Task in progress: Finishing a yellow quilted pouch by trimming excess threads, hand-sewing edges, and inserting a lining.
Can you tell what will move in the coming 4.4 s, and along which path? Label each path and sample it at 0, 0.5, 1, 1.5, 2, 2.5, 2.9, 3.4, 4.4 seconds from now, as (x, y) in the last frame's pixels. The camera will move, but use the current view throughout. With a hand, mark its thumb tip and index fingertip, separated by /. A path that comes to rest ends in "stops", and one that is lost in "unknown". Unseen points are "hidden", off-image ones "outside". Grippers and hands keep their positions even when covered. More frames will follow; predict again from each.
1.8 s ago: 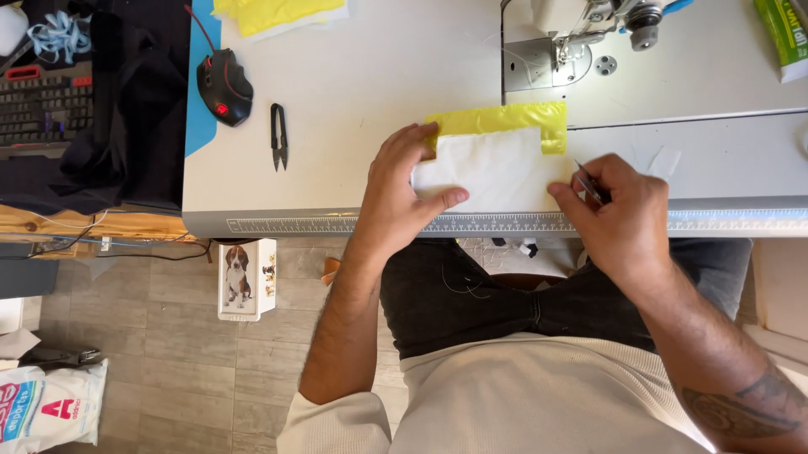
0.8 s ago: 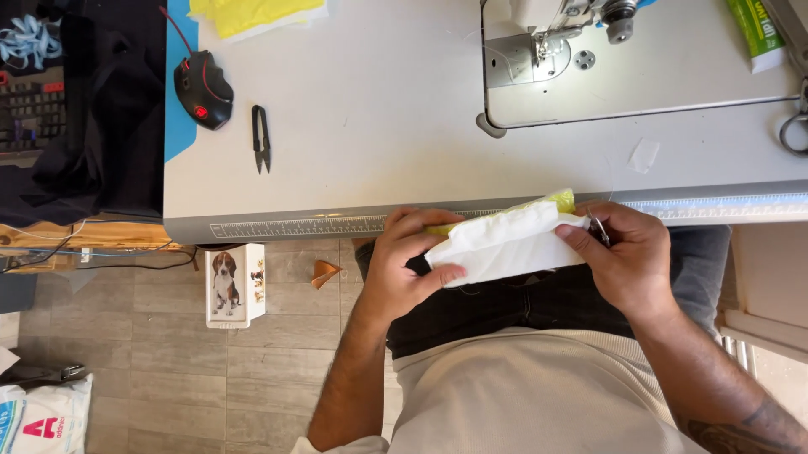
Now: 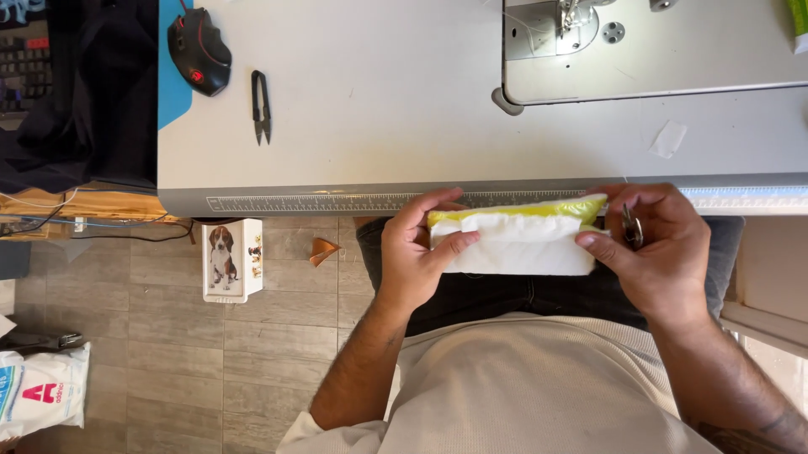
yellow quilted pouch with white lining: (518, 237) (509, 246) (519, 250) (509, 247) (521, 254) (500, 239) (488, 235) (486, 235) (511, 252)
silver metal thread snips: (630, 226) (606, 230) (602, 232) (606, 247) (598, 254) (586, 245) (582, 257) (580, 262) (565, 236)
left hand: (475, 235)/(457, 194) (478, 246)/(475, 192) (505, 235)/(498, 198) (477, 233)/(464, 213) (513, 226)/(519, 223) (496, 211)/(493, 196) (476, 192)/(472, 183) (477, 192)/(477, 183) (510, 225)/(506, 221)
right hand: (579, 234)/(617, 211) (549, 232)/(560, 214) (549, 233)/(562, 211) (554, 244)/(566, 228) (553, 245)/(562, 235) (544, 255)/(553, 214) (540, 250)/(555, 220) (541, 250)/(558, 228) (511, 246)/(521, 218)

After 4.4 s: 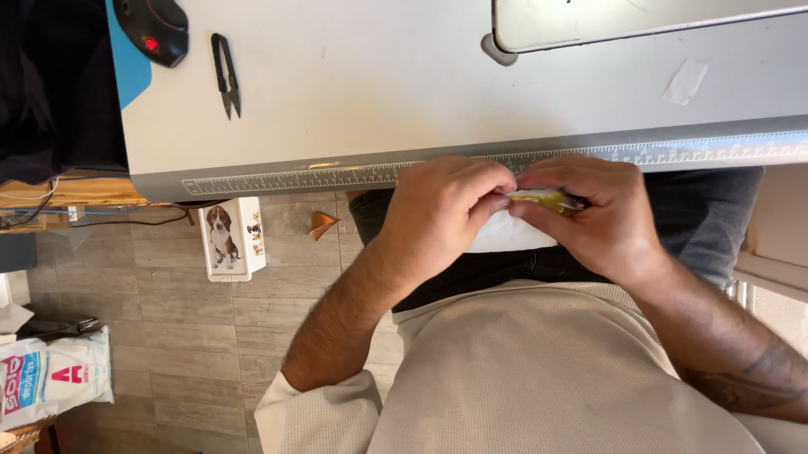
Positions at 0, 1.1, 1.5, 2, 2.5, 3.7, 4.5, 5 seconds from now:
yellow quilted pouch with white lining: (511, 223) (489, 203) (504, 199) (499, 197) (497, 203) (502, 202) (480, 91) (457, 61)
silver metal thread snips: (571, 203) (616, 174) (641, 164) (631, 167) (621, 182) (615, 191) (536, 155) (534, 149)
left hand: (509, 193)/(505, 190) (446, 209)/(414, 148) (433, 187)/(417, 153) (456, 201)/(425, 130) (460, 177)/(448, 151) (529, 150)/(510, 160) (511, 41)/(502, 37) (510, 15)/(499, 46)
right hand: (511, 216)/(521, 185) (546, 172)/(564, 168) (567, 162)/(588, 158) (561, 168)/(580, 164) (554, 177)/(571, 174) (575, 196)/(568, 166) (522, 126)/(523, 100) (521, 119)/(523, 96)

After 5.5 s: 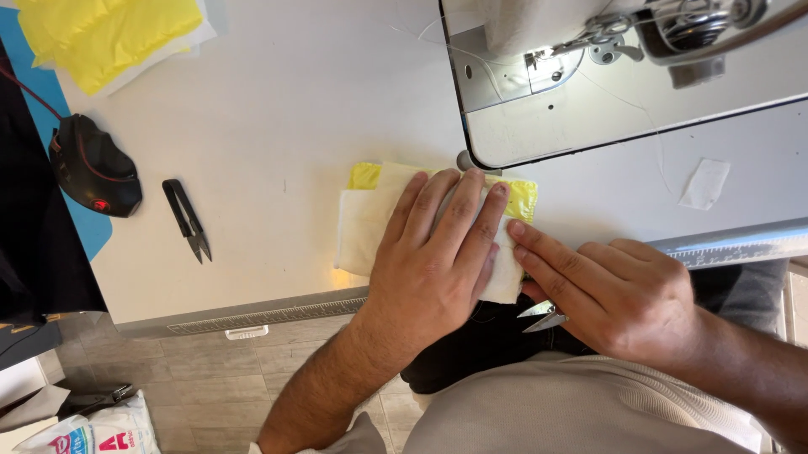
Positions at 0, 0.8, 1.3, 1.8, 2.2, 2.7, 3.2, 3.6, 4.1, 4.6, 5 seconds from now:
yellow quilted pouch with white lining: (436, 230) (447, 244) (451, 243) (455, 242) (442, 239) (444, 233) (477, 245) (485, 258) (477, 252) stops
silver metal thread snips: (544, 315) (568, 306) (573, 307) (584, 309) (575, 305) (574, 305) (614, 336) (568, 308) (575, 298) (571, 298) (572, 292)
left hand: (490, 236)/(497, 186) (519, 287)/(510, 219) (519, 282)/(513, 208) (516, 264)/(514, 218) (520, 265)/(510, 218) (548, 291)/(512, 202) (551, 324)/(552, 247) (551, 333)/(563, 259) (544, 329)/(557, 259) (544, 326)/(557, 259) (544, 318)/(556, 258)
right hand: (524, 272)/(518, 247) (578, 260)/(534, 240) (567, 262)/(538, 243) (562, 263)/(546, 240) (569, 258)/(550, 256) (571, 263)/(546, 253) (599, 333)/(581, 331) (583, 304)/(553, 321) (584, 300)/(559, 320) (581, 297)/(557, 321) (577, 296)/(559, 323)

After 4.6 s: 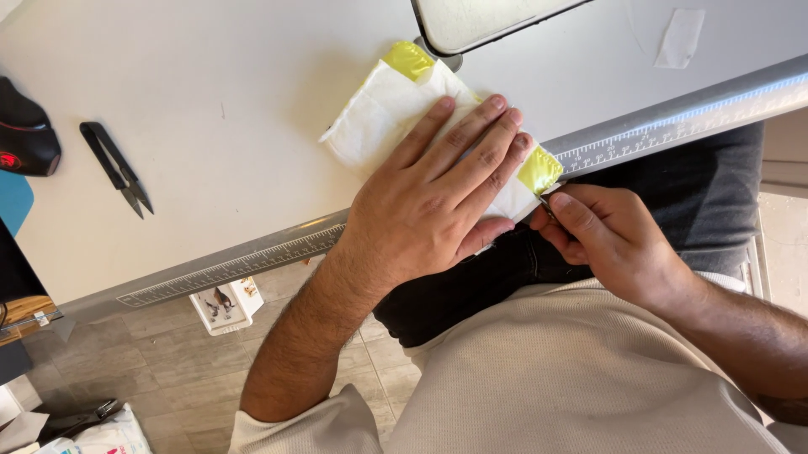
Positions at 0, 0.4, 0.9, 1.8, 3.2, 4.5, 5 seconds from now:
right hand: (558, 194)/(537, 228) (554, 193)/(538, 227) (550, 192)/(540, 230) (546, 186)/(539, 230) (543, 187)/(533, 226) (533, 184)/(542, 232) (553, 194)/(551, 238)

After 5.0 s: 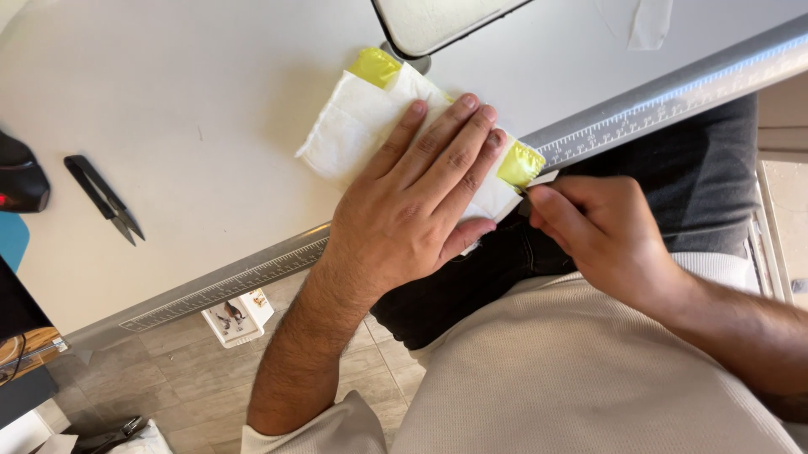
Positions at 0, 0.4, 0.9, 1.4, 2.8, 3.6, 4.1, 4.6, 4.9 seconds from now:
yellow quilted pouch with white lining: (419, 145) (397, 129) (402, 138) (416, 149) (408, 149) (414, 146) stops
silver metal thread snips: (534, 187) (593, 223) (538, 211) (500, 217) (494, 210) (479, 224) (477, 226) hidden hidden
left hand: (507, 217)/(501, 132) (445, 224)/(488, 141) (431, 244)/(483, 180) (431, 262)/(480, 190) (414, 252)/(466, 196) (417, 266)/(463, 189) stops
right hand: (538, 189)/(541, 233) (598, 233)/(575, 212) (556, 208)/(545, 228) (508, 213)/(517, 245) (491, 226)/(521, 247) (485, 228)/(531, 249) (483, 226)/(536, 249) (488, 224)/(517, 261) (486, 225)/(510, 258)

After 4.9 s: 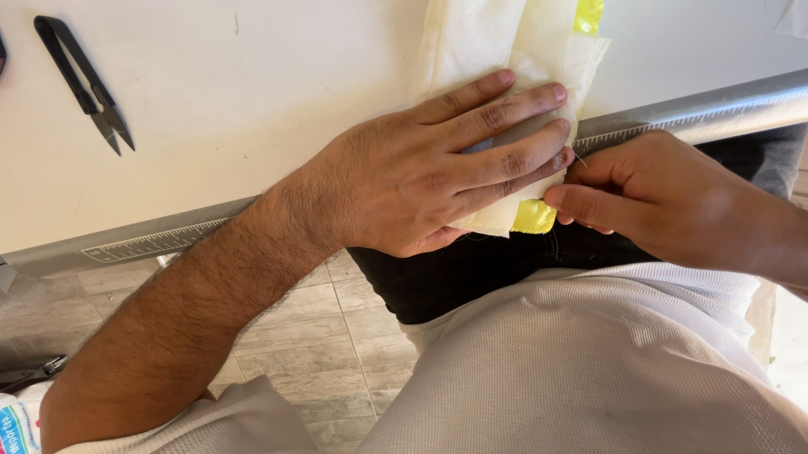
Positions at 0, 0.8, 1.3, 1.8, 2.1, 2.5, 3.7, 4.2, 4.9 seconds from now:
yellow quilted pouch with white lining: (508, 91) (505, 92) (508, 92) (507, 93) (509, 93) (504, 94) (507, 81) (553, 151) (592, 127)
silver metal thread snips: hidden hidden hidden hidden hidden (567, 197) (728, 151) (780, 108) (692, 142)
left hand: (467, 228)/(566, 146) (470, 231)/(571, 144) (470, 232)/(573, 153) (469, 231)/(572, 151) (470, 229)/(572, 147) (473, 227)/(571, 152) (676, 221)/(739, 182) (710, 107)/(765, 74) (766, 111)/outside
right hand: (549, 199)/(562, 240) (538, 198)/(610, 231) (543, 196)/(607, 234) (538, 198)/(612, 229) (538, 199)/(608, 230) (570, 216)/(597, 236) (652, 160)/(692, 162) (713, 116)/(744, 108) (712, 164)/(668, 169)

